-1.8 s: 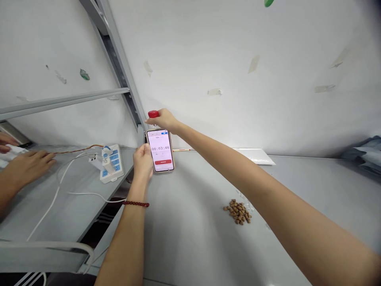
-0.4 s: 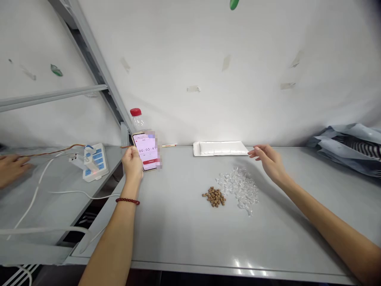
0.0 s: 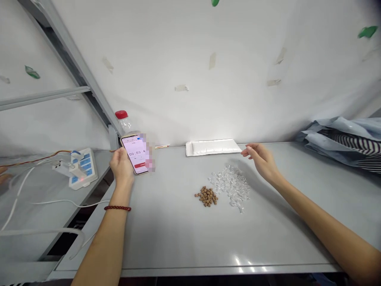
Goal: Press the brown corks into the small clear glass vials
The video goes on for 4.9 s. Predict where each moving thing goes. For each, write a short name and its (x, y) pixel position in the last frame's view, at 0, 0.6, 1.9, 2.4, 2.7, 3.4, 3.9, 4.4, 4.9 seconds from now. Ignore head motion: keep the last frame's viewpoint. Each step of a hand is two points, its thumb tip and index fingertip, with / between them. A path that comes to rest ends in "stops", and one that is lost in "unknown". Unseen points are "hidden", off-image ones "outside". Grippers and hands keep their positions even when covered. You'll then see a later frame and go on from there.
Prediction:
right hand: (247, 147)/(245, 148) (241, 153)/(240, 151) (231, 183)/(227, 185) (221, 194)/(215, 191) (221, 194)/(215, 192) (220, 195)/(215, 195) (226, 192)/(218, 183) (222, 186)/(218, 181) (222, 189)/(215, 185)

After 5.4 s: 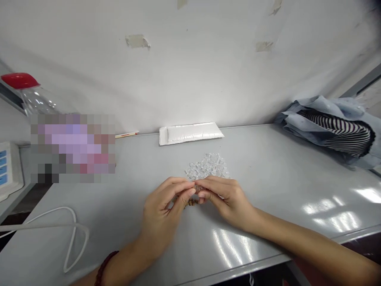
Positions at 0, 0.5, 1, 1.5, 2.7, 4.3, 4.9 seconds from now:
small clear glass vial: (199, 188) (201, 190) (197, 194) hidden (187, 211) stops
small clear glass vial: hidden hidden hidden hidden (198, 196) (198, 218) (198, 218)
brown cork: hidden hidden hidden hidden (194, 191) (195, 212) (195, 212)
small clear glass vial: hidden hidden hidden hidden hidden (224, 205) (219, 211)
left hand: (190, 189)/(198, 188) (193, 194)/(206, 188) (192, 195)/(197, 199) (195, 201)/(201, 198) (192, 186)/(194, 189) (157, 193)/(160, 199) (185, 198)/(186, 203)
right hand: (201, 193)/(190, 193) (202, 191)/(193, 195) (203, 194)/(199, 185) (217, 202)/(211, 200) (205, 206)/(200, 203) (221, 195)/(223, 206) (225, 213)/(227, 215)

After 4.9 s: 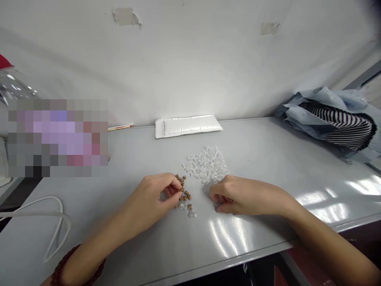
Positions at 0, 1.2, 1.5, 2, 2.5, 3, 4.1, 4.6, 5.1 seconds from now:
small clear glass vial: (216, 205) (199, 203) (203, 199) (205, 205) (214, 217) (214, 217) (210, 216) stops
brown cork: (180, 190) (195, 200) (197, 197) (203, 210) stops
small clear glass vial: hidden hidden hidden hidden hidden hidden (228, 176) (229, 187) (206, 202)
left hand: (181, 192)/(182, 197) (197, 202)/(194, 207) (187, 196)/(188, 200) (186, 211)/(191, 216) (187, 195)/(191, 202) (197, 206)/(204, 211) (199, 212)/(215, 215) (197, 198)/(203, 202) (199, 200)/(202, 203)
right hand: (222, 207)/(224, 208) (199, 195)/(201, 205) (201, 186)/(204, 198) (200, 197)/(207, 205) (222, 172)/(222, 179) (233, 189)/(235, 193) (236, 180)/(230, 183) (233, 190)/(230, 195) (212, 210)/(204, 206)

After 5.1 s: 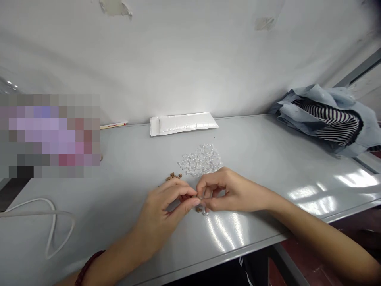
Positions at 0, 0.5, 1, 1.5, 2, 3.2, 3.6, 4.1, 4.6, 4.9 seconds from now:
small clear glass vial: (201, 199) (199, 200) (198, 202) (197, 207) hidden (209, 202) stops
brown cork: (197, 196) (194, 202) (194, 202) (194, 209) hidden (203, 194) stops
small clear glass vial: hidden hidden hidden hidden hidden (214, 177) (216, 178) (214, 181) (200, 195) (198, 196)
brown cork: hidden hidden hidden hidden hidden hidden hidden (178, 192) (190, 192) (192, 193)
left hand: (194, 197)/(197, 200) (199, 206)/(190, 207) (199, 206)/(188, 210) (207, 216)/(183, 219) (178, 186)/(183, 187) (179, 193)/(176, 199) (177, 191)/(175, 201) (175, 193)/(174, 202) (188, 195)/(188, 198) (189, 194)/(191, 199)
right hand: (207, 207)/(200, 203) (201, 205)/(196, 205) (203, 198)/(194, 209) (209, 205)/(206, 214) (210, 190)/(209, 195) (217, 181)/(217, 184) (221, 182)/(216, 183) (219, 186)/(216, 185) (206, 203)/(199, 199) (202, 205)/(198, 200)

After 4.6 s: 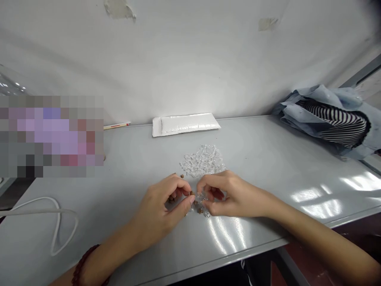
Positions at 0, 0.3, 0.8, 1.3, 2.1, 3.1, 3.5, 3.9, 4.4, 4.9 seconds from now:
small clear glass vial: (202, 196) (200, 197) (198, 198) (197, 199) (195, 212) (195, 215) stops
brown cork: (191, 193) (193, 194) (194, 194) (194, 194) hidden (196, 207) stops
small clear glass vial: hidden hidden hidden hidden hidden hidden hidden hidden (203, 181) (199, 192)
brown cork: hidden hidden hidden hidden hidden hidden hidden (179, 188) (185, 189) (194, 198)
left hand: (189, 196)/(189, 199) (191, 196)/(193, 200) (188, 200)/(199, 197) (191, 199)/(199, 193) (192, 212)/(198, 210) (178, 195)/(177, 202) (178, 196)/(175, 202) (173, 191)/(173, 197) (183, 193)/(183, 196) (191, 200)/(192, 204)
right hand: (208, 205)/(201, 200) (203, 207)/(199, 202) (202, 208)/(198, 202) (199, 207)/(195, 203) (210, 168)/(207, 171) (210, 182)/(201, 180) (209, 182)/(209, 180) (208, 189)/(211, 189) (206, 184)/(205, 188) (202, 192)/(192, 191)

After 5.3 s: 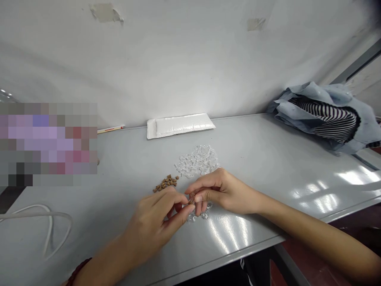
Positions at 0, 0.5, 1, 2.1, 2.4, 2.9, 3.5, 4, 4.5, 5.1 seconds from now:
small clear glass vial: (192, 197) (202, 184) (207, 185) stops
brown cork: (190, 201) (200, 190) (203, 189) stops
small clear glass vial: hidden hidden hidden (205, 176) (193, 200) (195, 206) (196, 206) (196, 186) (206, 186) (212, 194)
brown cork: hidden hidden hidden (177, 196) (187, 201) (191, 205) (191, 207) (190, 187) (201, 186) (206, 194)
left hand: (188, 204)/(185, 212) (171, 186)/(169, 194) (161, 204)/(160, 210) (173, 200)/(174, 206) (185, 203)/(187, 208) (190, 203)/(185, 214) (190, 202)/(185, 216) (179, 185)/(175, 202) (159, 203)/(165, 208) (168, 201)/(167, 208)
right hand: (195, 198)/(186, 201) (202, 191)/(199, 194) (207, 186)/(203, 177) (209, 181)/(203, 180) (194, 199)/(187, 201) (200, 199)/(191, 210) (193, 202)/(189, 206) (196, 188)/(188, 188) (207, 182)/(199, 188) (223, 158)/(222, 160)

